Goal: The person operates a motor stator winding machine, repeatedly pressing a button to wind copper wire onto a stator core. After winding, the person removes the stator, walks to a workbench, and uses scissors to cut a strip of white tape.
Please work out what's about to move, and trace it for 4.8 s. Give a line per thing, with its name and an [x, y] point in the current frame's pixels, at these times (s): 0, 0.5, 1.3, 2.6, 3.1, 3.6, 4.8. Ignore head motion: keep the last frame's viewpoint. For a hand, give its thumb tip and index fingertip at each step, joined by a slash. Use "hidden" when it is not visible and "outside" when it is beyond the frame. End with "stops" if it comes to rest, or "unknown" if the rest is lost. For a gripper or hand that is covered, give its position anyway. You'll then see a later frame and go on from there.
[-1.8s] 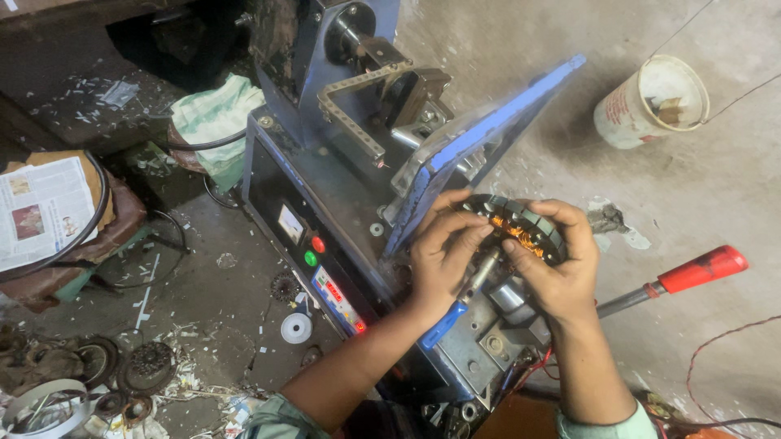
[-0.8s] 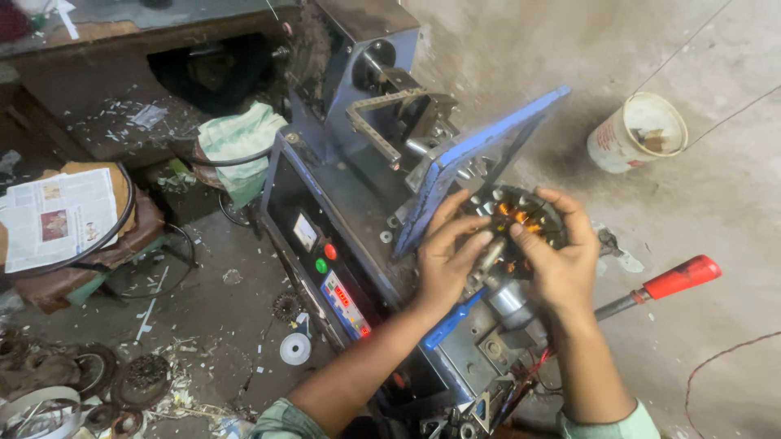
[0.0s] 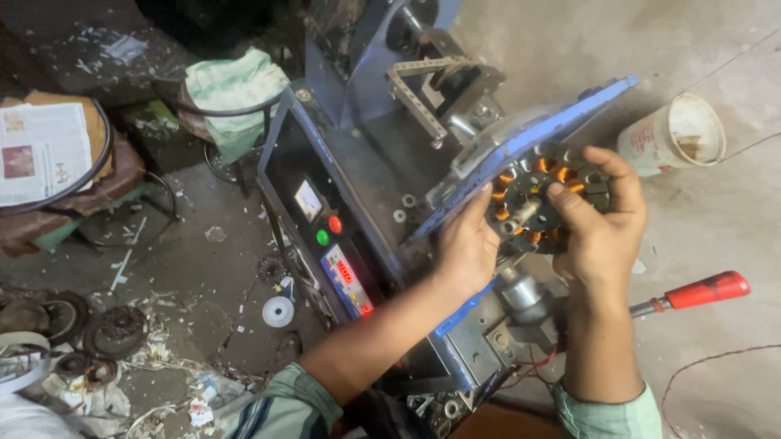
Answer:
black stator with copper windings and steel shaft: [544, 200] [536, 198] [534, 187] [530, 181] [528, 178] [529, 175] [540, 177]
left hand: [482, 186]/[493, 169] [474, 190]/[488, 174] [414, 143]/[414, 110] [310, 246]/[305, 231] [320, 247]/[316, 235] [484, 207]/[488, 185] [488, 168]/[518, 160]
right hand: [554, 187]/[586, 153] [550, 184]/[582, 147] [536, 173]/[560, 136] [528, 165]/[549, 128] [525, 164]/[544, 126] [528, 160]/[547, 124] [534, 159]/[559, 128]

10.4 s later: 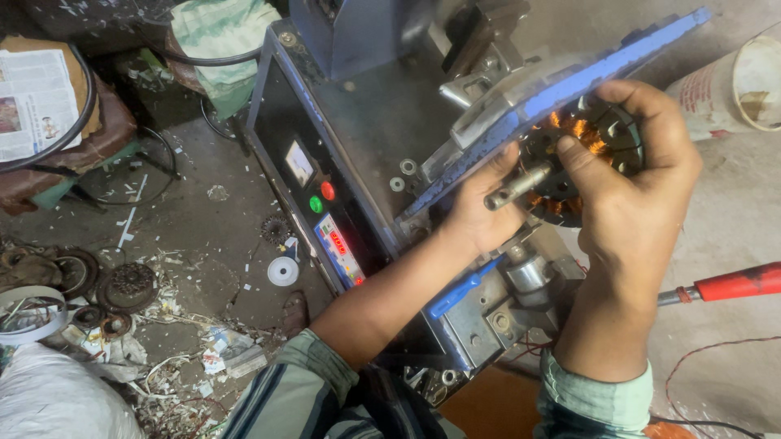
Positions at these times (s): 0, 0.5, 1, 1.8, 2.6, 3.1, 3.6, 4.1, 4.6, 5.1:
black stator with copper windings and steel shaft: [574, 161] [576, 164] [576, 165] [573, 164] [573, 164] [574, 164] [563, 168] [571, 164] [576, 162] [568, 198]
left hand: [506, 147]/[536, 134] [519, 152]/[540, 134] [509, 149]/[544, 138] [510, 148]/[530, 137] [514, 150]/[536, 139] [510, 148]/[532, 140] [513, 203]/[560, 220] [298, 58]/outside outside outside
right hand: [565, 143]/[604, 95] [566, 144]/[605, 99] [567, 144]/[605, 99] [563, 145]/[603, 99] [564, 145]/[604, 98] [563, 145]/[604, 98] [553, 150]/[589, 108] [566, 145]/[601, 94] [573, 144]/[603, 96] [577, 196]/[603, 146]

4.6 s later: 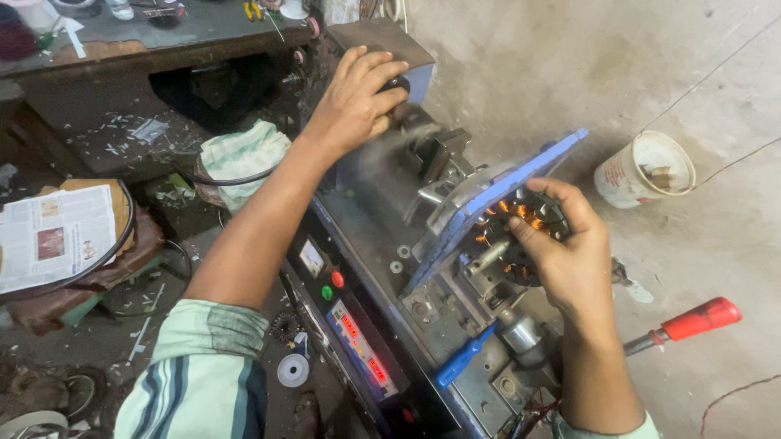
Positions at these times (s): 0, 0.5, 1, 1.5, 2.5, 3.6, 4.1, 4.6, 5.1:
black stator with copper windings and steel shaft: [517, 237] [518, 264] [446, 370] outside [331, 419] [320, 380] [319, 390] [291, 412] [297, 410]
left hand: [387, 114]/[401, 94] [348, 110]/[343, 67] outside/[286, 423] outside outside outside outside/[250, 436] outside outside/[255, 429]
right hand: [513, 223]/[527, 189] [523, 263]/[536, 224] outside/[343, 417] [353, 430]/[357, 395] [346, 408]/[356, 362] [328, 387]/[353, 368] [323, 392]/[341, 379] [312, 404]/[335, 376] [310, 412]/[330, 387]

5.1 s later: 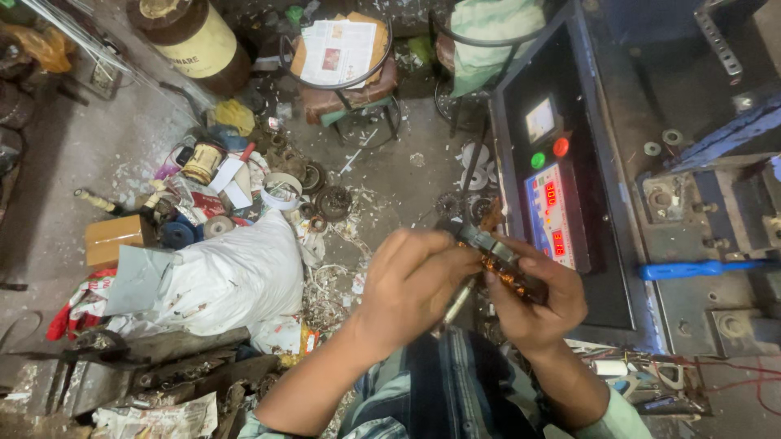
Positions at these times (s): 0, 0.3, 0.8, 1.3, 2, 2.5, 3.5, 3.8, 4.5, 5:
black stator with copper windings and steel shaft: [495, 260] [495, 262] [489, 261] [491, 253] [412, 105] [404, 57] outside outside [393, 11] [378, 3]
left hand: [467, 267]/[470, 251] [464, 269]/[466, 258] [449, 267]/[462, 251] [419, 241]/[425, 228] [368, 90]/[365, 75] [345, 18]/outside outside outside outside/[409, 11] outside/[393, 5]
right hand: [492, 273]/[527, 258] [489, 272]/[521, 258] [488, 273]/[522, 259] [499, 261]/[541, 243] [433, 132]/[466, 111] [416, 52]/[444, 27] outside outside outside/[426, 0] outside

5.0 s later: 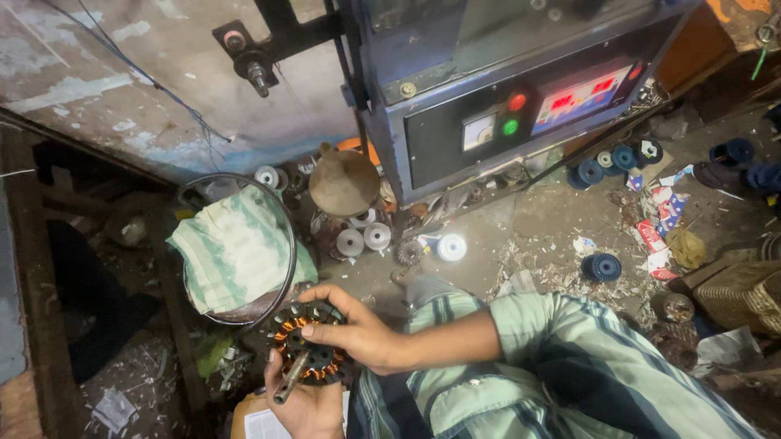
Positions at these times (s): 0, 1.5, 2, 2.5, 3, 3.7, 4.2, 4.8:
black stator with copper windings and steel shaft: [310, 345] [287, 267] [260, 287] [208, 338] [180, 328] [79, 311] [105, 301] [97, 331]
left hand: [272, 354]/[286, 329] [232, 384]/[243, 367] [286, 432]/[298, 434] [289, 405]/[288, 399] outside/[266, 435] [297, 355]/[304, 354] [310, 339]/[319, 337] [295, 336]/[308, 334]
right hand: [307, 331]/[300, 301] [278, 252]/[258, 231] [268, 289]/[248, 276] [216, 342]/[193, 337] [188, 331]/[169, 330] [94, 307]/[67, 314] [120, 297]/[95, 302] [106, 324]/[79, 328]

